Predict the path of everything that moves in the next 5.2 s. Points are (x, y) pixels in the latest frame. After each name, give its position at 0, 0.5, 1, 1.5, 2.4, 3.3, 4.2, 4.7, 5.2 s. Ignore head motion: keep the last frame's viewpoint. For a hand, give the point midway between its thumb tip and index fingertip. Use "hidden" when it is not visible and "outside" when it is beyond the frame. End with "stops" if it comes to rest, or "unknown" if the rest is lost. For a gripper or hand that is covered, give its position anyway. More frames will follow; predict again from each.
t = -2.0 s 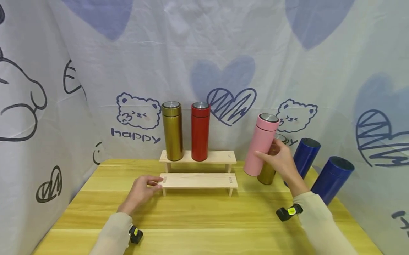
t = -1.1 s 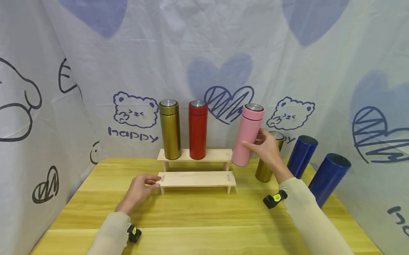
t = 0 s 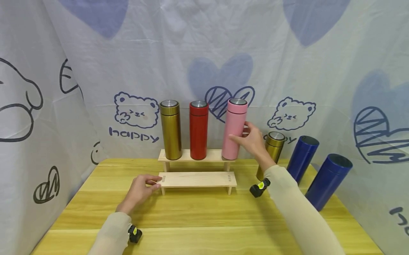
pink thermos: (234, 129) (227, 128) (222, 128) stops
right hand: (232, 128) (225, 128) (221, 128) (219, 129) (219, 129) (220, 130) (225, 130) (238, 133) (251, 139)

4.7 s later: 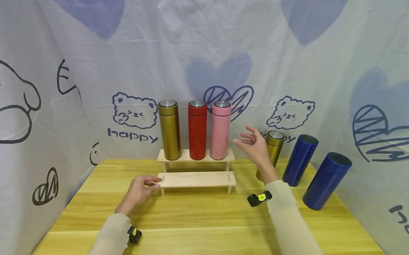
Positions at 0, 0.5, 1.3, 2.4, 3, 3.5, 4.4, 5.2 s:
gold thermos: (272, 153) (272, 153) (272, 153) (272, 153) (272, 153) (267, 155) (265, 157) (259, 155)
right hand: (237, 133) (250, 139) (269, 144) (275, 151) (270, 152) (268, 152) (267, 152) (263, 150)

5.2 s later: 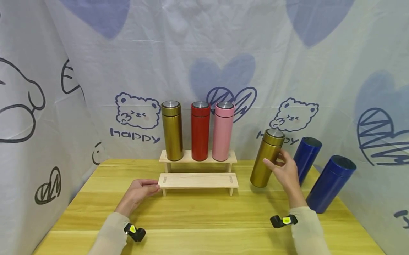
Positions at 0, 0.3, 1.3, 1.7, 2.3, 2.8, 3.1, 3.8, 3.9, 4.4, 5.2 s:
gold thermos: (267, 158) (263, 159) (239, 159) (229, 158) (216, 157) (207, 156) (200, 156) (192, 155) (191, 155) (186, 155) (181, 155)
right hand: (266, 152) (262, 153) (238, 152) (229, 151) (216, 151) (207, 150) (202, 150) (195, 149) (194, 149) (190, 149) (184, 148)

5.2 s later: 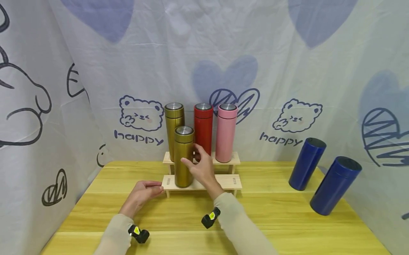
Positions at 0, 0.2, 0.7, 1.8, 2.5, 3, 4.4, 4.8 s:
right hand: (187, 150) (186, 150) (183, 151) (181, 152) (183, 153) (209, 155) (292, 156) (310, 159)

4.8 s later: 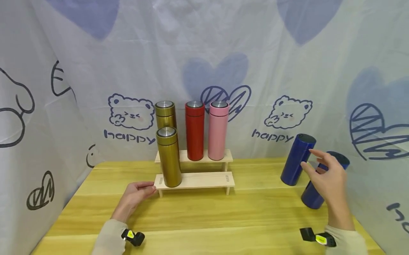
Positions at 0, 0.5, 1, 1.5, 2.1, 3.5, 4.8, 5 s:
blue thermos: (316, 190) (316, 190) (316, 190) (326, 183) (325, 181) (293, 170) (254, 163) (247, 162)
right hand: (301, 155) (338, 156) (329, 167) (320, 174) (318, 178) (287, 166) (251, 159) (244, 159)

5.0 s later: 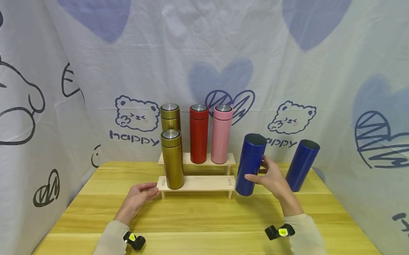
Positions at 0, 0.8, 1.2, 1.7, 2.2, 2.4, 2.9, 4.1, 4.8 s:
blue thermos: (250, 164) (229, 165) (225, 163) (219, 160) (213, 159) (211, 158) (207, 158) (199, 159) (197, 159)
right hand: (247, 162) (227, 162) (223, 160) (217, 158) (212, 156) (210, 155) (206, 156) (199, 156) (197, 157)

